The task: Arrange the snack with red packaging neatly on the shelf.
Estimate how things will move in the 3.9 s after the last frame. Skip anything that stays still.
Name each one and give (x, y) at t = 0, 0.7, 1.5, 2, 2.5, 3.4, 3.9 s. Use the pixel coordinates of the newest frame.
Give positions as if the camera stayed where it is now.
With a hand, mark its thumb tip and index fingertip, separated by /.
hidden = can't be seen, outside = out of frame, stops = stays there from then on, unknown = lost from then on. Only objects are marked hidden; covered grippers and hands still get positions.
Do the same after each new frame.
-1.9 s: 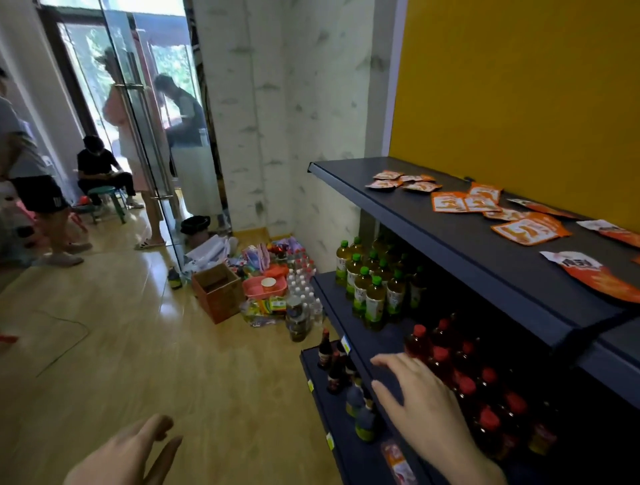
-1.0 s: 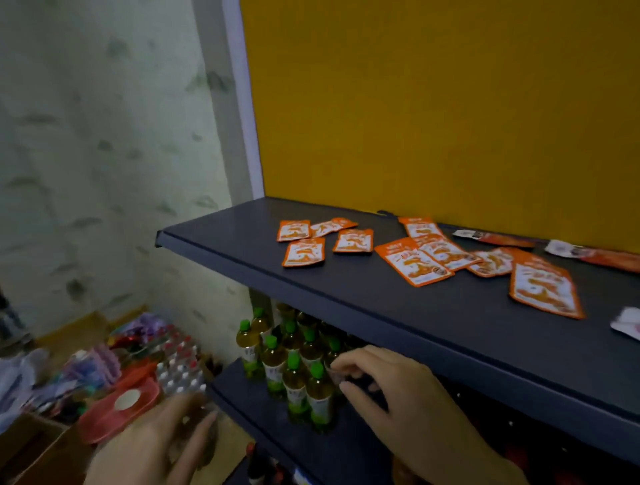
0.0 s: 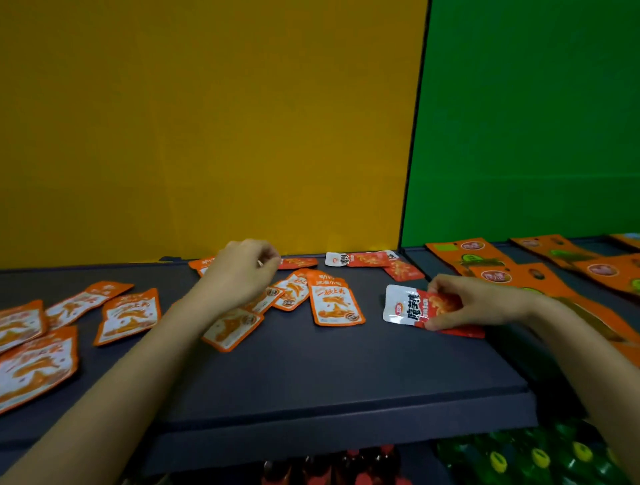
red and white snack packet: (430, 311) (364, 249) (355, 262) (425, 230) (412, 250) (397, 232) (626, 359)
red and white snack packet: (360, 259) (360, 259) (348, 264) (410, 230) (400, 248) (385, 231) (566, 336)
red and white snack packet: (294, 263) (293, 260) (282, 235) (379, 254) (395, 275) (380, 257) (431, 316)
red and white snack packet: (402, 269) (402, 269) (402, 269) (402, 269) (392, 256) (370, 230) (426, 255)
left hand: (279, 254)/(280, 258) (301, 260)/(256, 257) (275, 227)/(266, 224) (369, 236)/(364, 236) (392, 241)/(368, 250) (379, 235)/(386, 226) (432, 264)/(446, 266)
right hand: (422, 328)/(421, 302) (358, 245)/(359, 246) (344, 264)/(349, 250) (416, 223)/(414, 227) (406, 239)/(416, 247) (390, 224)/(387, 229) (608, 330)/(584, 320)

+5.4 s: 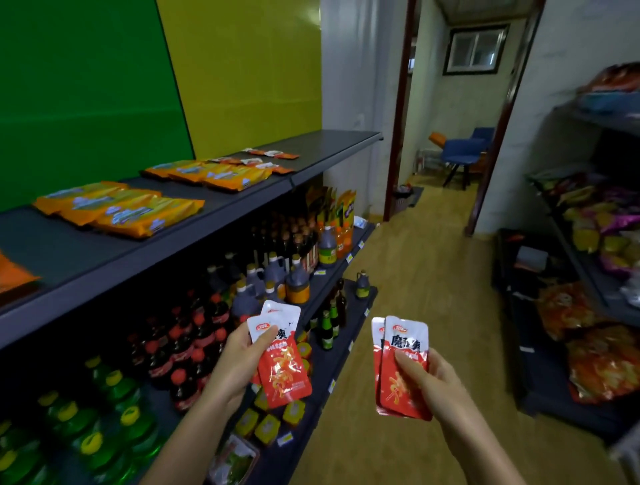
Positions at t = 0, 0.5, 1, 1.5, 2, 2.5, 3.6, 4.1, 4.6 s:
red and white snack packet: (405, 367) (401, 277) (391, 213) (351, 157) (312, 148) (307, 152) (316, 146) stops
red and white snack packet: (380, 365) (382, 280) (376, 220) (338, 166) (297, 136) (300, 138) (302, 128) (281, 144) (297, 130)
red and white snack packet: (279, 360) (353, 264) (384, 202) (354, 149) (310, 127) (313, 128) (307, 112) (304, 120) (305, 121)
red and white snack packet: (281, 318) (344, 255) (356, 203) (319, 148) (278, 117) (281, 121) (287, 107) (283, 120) (283, 120)
left hand: (277, 326)/(283, 323) (346, 257)/(346, 254) (364, 207)/(366, 202) (328, 154)/(322, 149) (279, 124)/(273, 123) (281, 129)/(280, 127) (281, 110)/(283, 113) (278, 124)/(281, 124) (281, 124)/(283, 126)
right hand: (395, 351)/(389, 348) (393, 267)/(389, 265) (382, 208)/(378, 208) (340, 155)/(335, 158) (304, 148)/(301, 145) (299, 150)/(300, 150) (297, 126)/(304, 131) (279, 139)/(283, 147) (286, 117)/(292, 131)

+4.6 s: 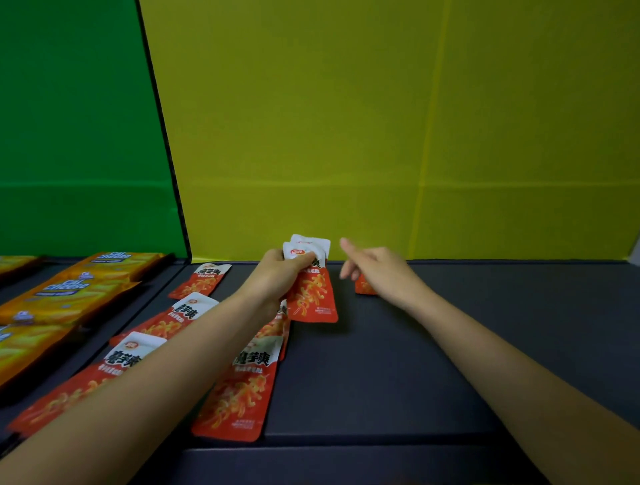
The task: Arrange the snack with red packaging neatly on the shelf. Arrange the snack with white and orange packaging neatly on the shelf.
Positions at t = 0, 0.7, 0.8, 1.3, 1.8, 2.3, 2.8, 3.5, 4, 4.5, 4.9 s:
red and white snack packet: (310, 284) (379, 320) (379, 320) (389, 320) (389, 320) (389, 320) (389, 320) hidden hidden hidden hidden
red and white snack packet: (315, 247) (321, 268) (323, 273) (355, 311) (386, 369) (396, 380) (396, 380) hidden hidden hidden hidden
left hand: (315, 253)/(318, 258) (316, 256)/(321, 259) (319, 259)/(323, 263) (353, 299)/(349, 297) (388, 339)/(368, 310) (380, 341)/(360, 310) outside unknown
right hand: (338, 240)/(342, 278) (379, 300)/(388, 318) (379, 301)/(390, 320) (393, 298)/(411, 318) (438, 325)/(446, 344) (444, 326)/(448, 333) outside unknown

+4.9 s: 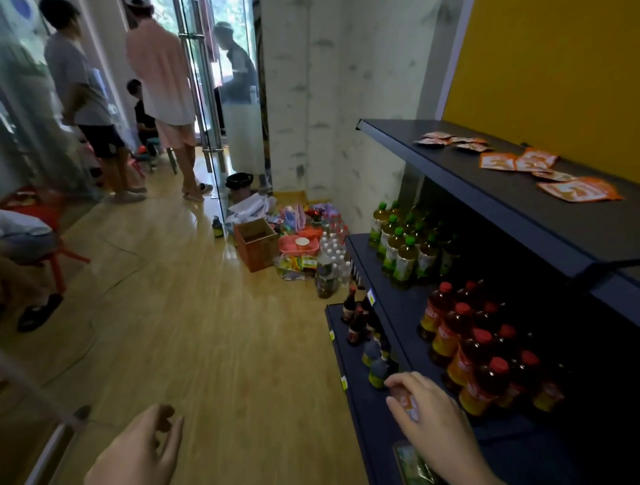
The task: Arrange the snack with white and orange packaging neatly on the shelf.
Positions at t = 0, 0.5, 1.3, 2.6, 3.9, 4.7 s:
white and orange snack packet: (473, 147) (473, 147) (473, 147) (487, 137) (446, 142) (436, 416)
white and orange snack packet: (431, 142) (431, 142) (431, 142) (431, 142) (430, 139) (464, 375)
white and orange snack packet: (437, 135) (437, 135) (437, 135) (457, 128) (441, 109) (491, 222)
white and orange snack packet: (467, 140) (467, 140) (467, 140) (467, 140) (445, 129) (462, 267)
left hand: (182, 424)/(178, 416) (262, 285)/(258, 272) (393, 125)/(390, 129) (460, 137)/(457, 132) (441, 118)/(449, 115) (481, 234)/(496, 232)
right hand: (382, 388)/(375, 376) (374, 277)/(370, 269) (427, 133)/(424, 133) (481, 125)/(501, 131) (437, 134)/(456, 135) (448, 373)/(466, 397)

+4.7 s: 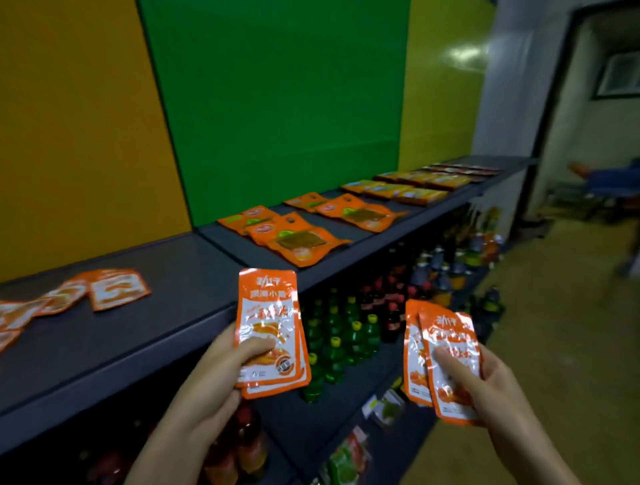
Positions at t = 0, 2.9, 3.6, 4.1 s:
white and orange snack packet: (453, 365) (553, 172) (492, 160) (461, 162)
white and orange snack packet: (418, 352) (544, 167) (503, 146) (493, 145)
white and orange snack packet: (268, 326) (535, 162) (503, 144) (495, 141)
left hand: (276, 340)/(282, 324) (538, 164)/(535, 160) (498, 147)/(492, 145) (488, 144)/(482, 144)
right hand: (432, 356)/(430, 350) (547, 168)/(545, 168) (495, 157)/(491, 158) (467, 157)/(465, 159)

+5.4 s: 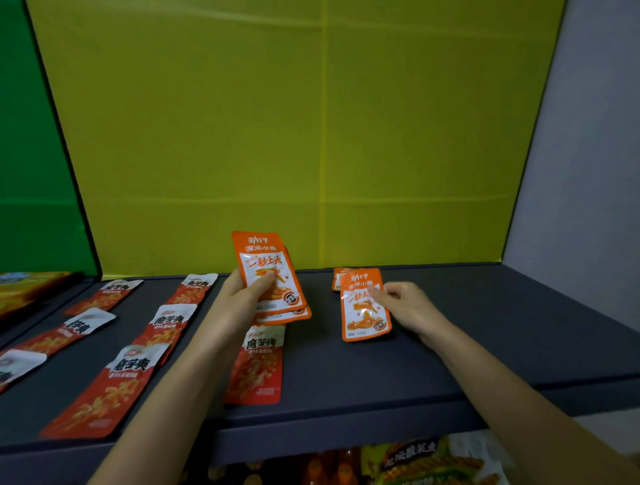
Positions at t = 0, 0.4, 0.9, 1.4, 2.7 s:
white and orange snack packet: (364, 304) (355, 310) (355, 309) hidden (349, 288)
white and orange snack packet: (267, 273) (272, 284) (297, 301) (307, 307) (425, 279)
white and orange snack packet: (288, 312) (289, 326) (311, 348) (367, 334) (350, 381)
left hand: (276, 272)/(281, 266) (280, 281)/(285, 276) (304, 299)/(310, 294) (302, 301)/(316, 307) (417, 277)/(413, 284)
right hand: (366, 287)/(374, 309) (359, 291)/(382, 310) (362, 275)/(366, 299) (382, 296)/(375, 325) (532, 326)/(545, 342)

